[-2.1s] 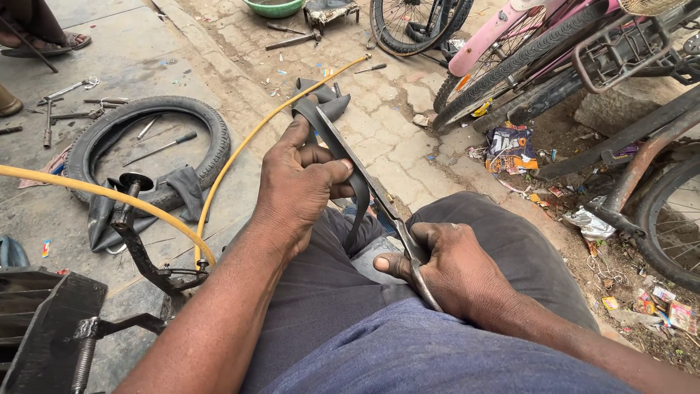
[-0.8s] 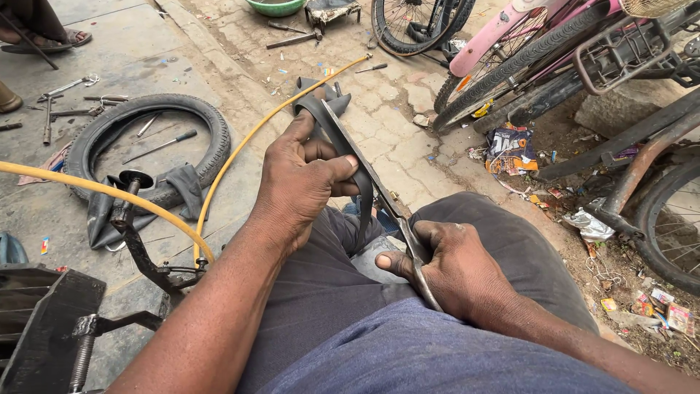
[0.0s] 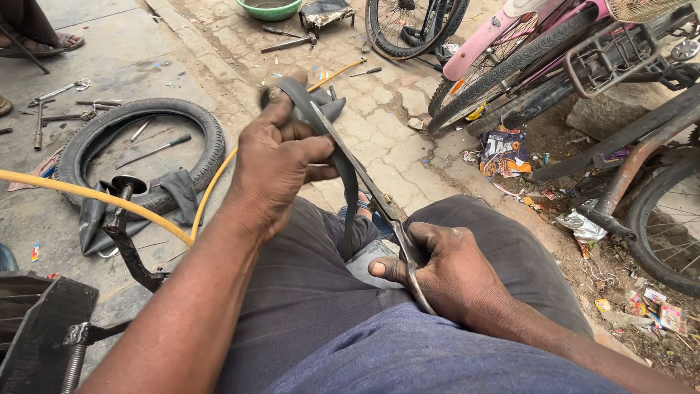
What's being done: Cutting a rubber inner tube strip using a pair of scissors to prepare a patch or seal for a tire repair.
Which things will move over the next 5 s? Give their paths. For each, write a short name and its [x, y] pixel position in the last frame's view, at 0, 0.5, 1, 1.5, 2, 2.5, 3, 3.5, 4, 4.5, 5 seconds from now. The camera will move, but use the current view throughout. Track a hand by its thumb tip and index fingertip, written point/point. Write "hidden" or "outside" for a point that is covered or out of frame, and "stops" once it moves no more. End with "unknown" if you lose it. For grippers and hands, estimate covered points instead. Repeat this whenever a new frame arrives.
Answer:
black rubber inner tube strip: [334, 148] [348, 150] [343, 124] [344, 125] [345, 133] [348, 141] [341, 125] [338, 121] [357, 134] [358, 135] [357, 142]
left hand: [335, 147]/[316, 91] [353, 158]/[335, 97] [345, 133]/[319, 62] [351, 143]/[329, 65] [349, 146]/[329, 70] [353, 151]/[332, 85] [341, 131]/[317, 60] [340, 122]/[320, 59] [363, 140]/[354, 89] [358, 145]/[329, 73] [354, 130]/[341, 86]
right hand: [369, 265]/[411, 265] [369, 266]/[413, 264] [370, 265]/[411, 265] [362, 270]/[407, 261] [369, 259]/[408, 259] [365, 265]/[406, 256] [367, 263]/[410, 257] [368, 257]/[410, 259] [368, 252]/[406, 257] [363, 265]/[401, 250] [371, 252]/[412, 261]

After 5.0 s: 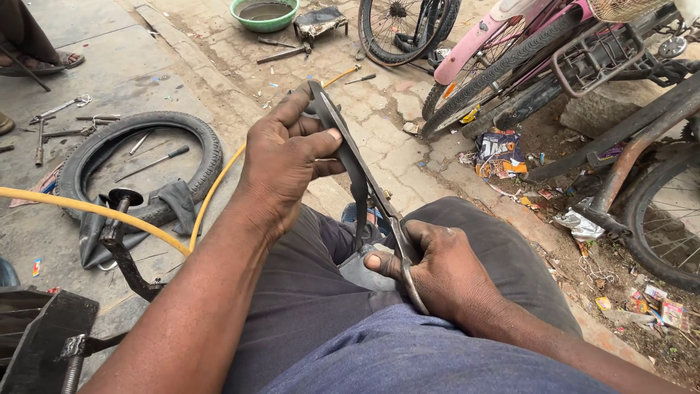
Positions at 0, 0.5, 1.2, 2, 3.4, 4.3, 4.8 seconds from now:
black rubber inner tube strip: [347, 151] [354, 171] [354, 180] [344, 172] [354, 184] [349, 187] [352, 194]
left hand: [342, 140]/[329, 97] [349, 164]/[333, 127] [353, 178]/[352, 172] [337, 159]/[340, 160] [343, 164]/[349, 168] [340, 167]/[348, 173] [345, 169]/[354, 177]
right hand: [364, 260]/[405, 266] [364, 261]/[401, 265] [360, 270]/[406, 260] [363, 264]/[395, 251] [360, 267]/[402, 267] [360, 265]/[393, 259] [353, 268]/[401, 264]

